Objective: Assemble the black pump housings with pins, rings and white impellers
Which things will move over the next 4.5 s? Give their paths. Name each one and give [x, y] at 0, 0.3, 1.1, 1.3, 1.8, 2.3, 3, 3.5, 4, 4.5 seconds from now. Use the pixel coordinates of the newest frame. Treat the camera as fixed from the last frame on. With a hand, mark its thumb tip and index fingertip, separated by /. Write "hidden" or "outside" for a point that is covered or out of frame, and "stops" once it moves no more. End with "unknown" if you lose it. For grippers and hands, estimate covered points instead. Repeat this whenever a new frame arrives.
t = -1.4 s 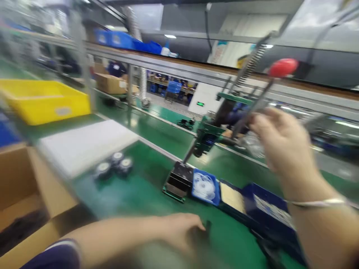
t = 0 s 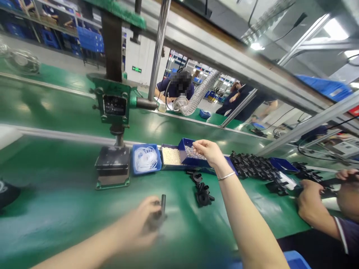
black pump housing assembly: [156, 217] [155, 218] [156, 218] [156, 218] [153, 216] [145, 221] [151, 215] stops
bunch of small silver screws: [194, 146] [173, 197] [164, 214] [164, 217] [155, 206] [156, 203] [157, 199] [151, 201] [160, 201] [149, 225]
left hand: [154, 231]/[162, 210] [153, 232]/[160, 209] [154, 231]/[159, 207] [154, 232]/[158, 207] [154, 234]/[154, 192] [154, 237]/[146, 183] [155, 234]/[150, 186] [155, 234]/[150, 187] [154, 234]/[152, 187] [153, 237]/[154, 189]
right hand: [191, 143]/[193, 147] [172, 194]/[172, 196] [168, 216]/[163, 217] [167, 218]/[164, 218] [161, 209]/[155, 206] [146, 212]/[138, 211] [161, 200]/[159, 199] [157, 202]/[150, 204] [165, 204]/[156, 201] [158, 235]/[145, 227]

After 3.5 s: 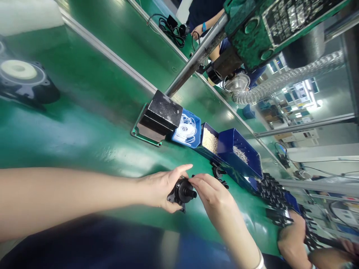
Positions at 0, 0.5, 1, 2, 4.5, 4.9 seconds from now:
bunch of small silver screws: [189, 180] [209, 190] [180, 201] [180, 204] hidden hidden
left hand: [178, 207]/[192, 166] [178, 208]/[193, 166] [174, 208]/[192, 167] [174, 201]/[195, 175] [193, 189]/[210, 185] [212, 144]/[209, 141]
right hand: [197, 185]/[187, 182] [213, 195]/[206, 188] [187, 214]/[178, 202] [183, 214]/[180, 205] [246, 172]/[249, 176] [251, 175]/[249, 177]

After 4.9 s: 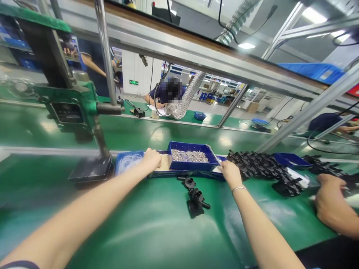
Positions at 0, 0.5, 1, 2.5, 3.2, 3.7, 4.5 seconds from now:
black pump cover with spouts: [196, 206] [196, 206] [196, 206] [196, 206] [195, 204] [153, 228] [141, 217]
small white shaft pin: hidden [228, 155] [140, 214] [136, 220] [195, 186] [146, 234] [166, 190]
tiny cream ring: hidden hidden [133, 213] [134, 219] hidden hidden [165, 189]
left hand: [164, 163]/[159, 162] [163, 169]/[165, 172] [131, 209]/[135, 211] [136, 219]/[138, 220] [137, 239]/[145, 210] [141, 243]/[145, 202] [136, 225]/[136, 210]
right hand: [220, 165]/[221, 168] [233, 158]/[231, 154] [140, 206]/[142, 209] [141, 226]/[137, 224] [192, 195]/[192, 195] [148, 239]/[148, 243] [162, 196]/[161, 197]

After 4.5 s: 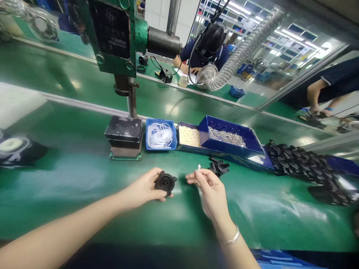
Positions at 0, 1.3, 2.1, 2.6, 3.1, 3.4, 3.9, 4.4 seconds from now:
black pump cover with spouts: [165, 183] [166, 182] [178, 177] [178, 177] [178, 178] [161, 164] [146, 168] [148, 178]
black pump body with white impeller: [15, 149] [15, 149] [15, 149] [15, 149] [75, 176] [126, 182] [123, 179] [120, 182]
small white shaft pin: [199, 168] [170, 186] [170, 195] [167, 192] [163, 189] [138, 175] hidden hidden
tiny cream ring: [199, 167] [169, 185] hidden hidden hidden hidden hidden hidden
left hand: [172, 195]/[168, 179] [167, 191]/[172, 175] [162, 194]/[178, 186] [74, 174]/[87, 139] [83, 189]/[94, 159] [133, 199]/[138, 161] [131, 196]/[132, 152] [132, 196]/[135, 171]
right hand: [196, 173]/[193, 174] [174, 192]/[171, 192] [178, 184]/[176, 173] unknown

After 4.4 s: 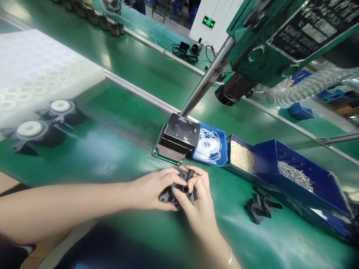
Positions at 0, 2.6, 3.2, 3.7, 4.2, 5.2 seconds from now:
black pump cover with spouts: [183, 187] [208, 214] [225, 226] [220, 214] stops
black pump body with white impeller: [172, 194] [203, 231] [222, 238] [218, 224] [215, 225] [214, 224]
small silver screw: hidden hidden hidden hidden [311, 160] [232, 229]
left hand: [177, 210]/[186, 185] [197, 239]/[210, 208] [215, 253]/[232, 235] [213, 230]/[231, 218] [207, 224]/[229, 213] [207, 225]/[226, 210]

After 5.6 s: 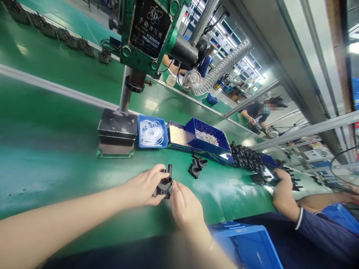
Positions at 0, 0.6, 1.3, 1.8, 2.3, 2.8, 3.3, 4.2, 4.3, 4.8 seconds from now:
small silver screw: hidden hidden hidden [204, 127] [156, 176] [155, 177] [156, 178] [156, 178] [155, 178] hidden
left hand: [160, 193]/[168, 175] [160, 195]/[169, 178] [160, 197]/[169, 177] [161, 197]/[169, 178] [162, 197]/[163, 157] stops
right hand: [174, 195]/[169, 182] [201, 131]/[202, 134] [196, 127]/[196, 129] [201, 123]/[203, 127] [161, 178]/[156, 177] [161, 180]/[154, 177] [159, 179]/[154, 174] [160, 178]/[158, 179] [160, 178]/[157, 179] [159, 186]/[150, 183]

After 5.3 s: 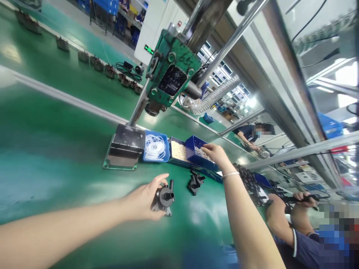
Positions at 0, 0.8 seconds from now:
left hand: [162, 213]/[168, 175] [163, 210]/[172, 184]
right hand: [201, 146]/[202, 148] [193, 147]/[194, 149]

